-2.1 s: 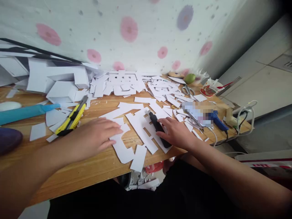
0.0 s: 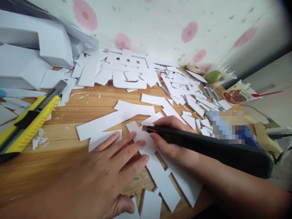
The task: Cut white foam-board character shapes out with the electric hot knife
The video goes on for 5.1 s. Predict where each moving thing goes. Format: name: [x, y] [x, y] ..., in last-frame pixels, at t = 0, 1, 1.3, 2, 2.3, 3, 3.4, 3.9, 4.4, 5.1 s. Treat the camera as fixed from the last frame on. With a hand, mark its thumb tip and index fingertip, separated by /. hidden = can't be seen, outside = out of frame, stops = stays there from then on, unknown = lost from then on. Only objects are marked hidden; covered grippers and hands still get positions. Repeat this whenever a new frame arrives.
black utility knife: [201, 144] [205, 165] [218, 177] [225, 182] [234, 134] [198, 117] [197, 119] [197, 120] [192, 119] [192, 118]
left hand: [131, 207]/[149, 159] [136, 197]/[148, 159] [143, 200]/[147, 158] [141, 197]/[148, 158] [144, 206]/[148, 160] [138, 205]/[150, 160] [139, 210]/[149, 160] [142, 204]/[149, 159] [142, 202]/[148, 160] [138, 197]/[150, 161]
right hand: [151, 135]/[155, 128] [149, 145]/[155, 140] [154, 152]/[159, 146] [162, 160]/[168, 157] [189, 135]/[189, 122] [163, 126]/[166, 133] [162, 126]/[166, 133] [157, 131]/[168, 138] [155, 133]/[167, 138] [159, 129]/[169, 135]

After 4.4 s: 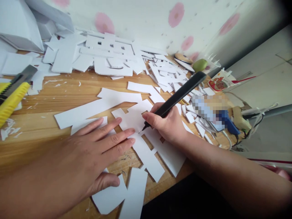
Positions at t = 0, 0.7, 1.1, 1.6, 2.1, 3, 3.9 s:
left hand: [128, 179]/[135, 143] [125, 175]/[136, 144] [124, 176]/[134, 144] [127, 179]/[134, 143] [128, 180]/[135, 144] [128, 180]/[134, 144] [123, 175]/[132, 145]
right hand: [138, 116]/[151, 121] [142, 113]/[153, 119] [143, 110]/[153, 118] [150, 104]/[157, 113] [144, 111]/[152, 118] [141, 116]/[151, 121] [145, 112]/[152, 118]

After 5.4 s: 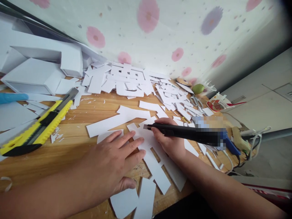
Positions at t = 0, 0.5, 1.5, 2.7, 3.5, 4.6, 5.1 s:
black utility knife: [183, 132] [182, 133] [179, 141] [190, 154] [198, 156] [173, 105] [169, 108]
left hand: [137, 186]/[145, 155] [137, 185]/[144, 154] [137, 184]/[146, 153] [137, 180]/[144, 154] [139, 181]/[146, 152] [136, 181]/[143, 150] [134, 179]/[140, 147]
right hand: [153, 129]/[155, 124] [149, 129]/[153, 124] [150, 132]/[153, 130] [157, 142]/[160, 143] [160, 146]/[164, 148] [149, 112]/[151, 117] [146, 113]/[150, 119]

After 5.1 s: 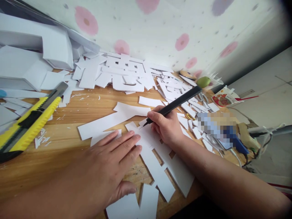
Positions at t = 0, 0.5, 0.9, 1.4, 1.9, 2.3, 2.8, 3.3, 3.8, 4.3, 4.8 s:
black utility knife: [173, 105] [170, 106] [168, 105] [167, 105] [168, 105] [168, 105] [170, 106] [169, 106] [168, 106] [169, 105] [172, 106]

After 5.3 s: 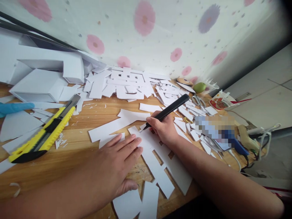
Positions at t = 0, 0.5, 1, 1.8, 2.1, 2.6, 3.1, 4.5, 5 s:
black utility knife: [166, 112] [165, 112] [164, 111] [171, 111] [177, 126] [180, 131] [181, 133] [187, 139] [179, 136]
right hand: [144, 117]/[152, 123] [144, 118]/[151, 124] [142, 121]/[149, 124] [151, 112]/[155, 118] [159, 129]/[159, 119] [154, 130]/[155, 125] [152, 130]/[153, 126] [155, 133]/[157, 129] [147, 134]/[148, 129]

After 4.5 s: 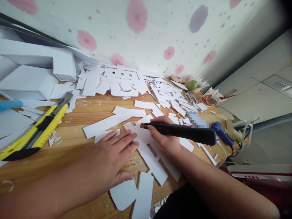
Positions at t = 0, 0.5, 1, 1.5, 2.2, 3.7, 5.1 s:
black utility knife: [178, 131] [171, 129] [168, 133] [176, 139] [183, 148] [173, 148] [174, 115]
white foam-board character cutout: [141, 145] [141, 145] [141, 145] [141, 145] [141, 145] [141, 145] [157, 171]
left hand: [131, 173]/[138, 145] [133, 175]/[137, 147] [134, 173]/[138, 146] [132, 173]/[138, 145] [129, 170]/[138, 145] [138, 127]/[130, 116] [117, 182]/[114, 167]
right hand: [149, 127]/[151, 123] [141, 128]/[142, 124] [141, 130]/[142, 127] [146, 135]/[148, 134] [150, 141]/[153, 140] [158, 151]/[153, 135] [178, 127]/[177, 121]

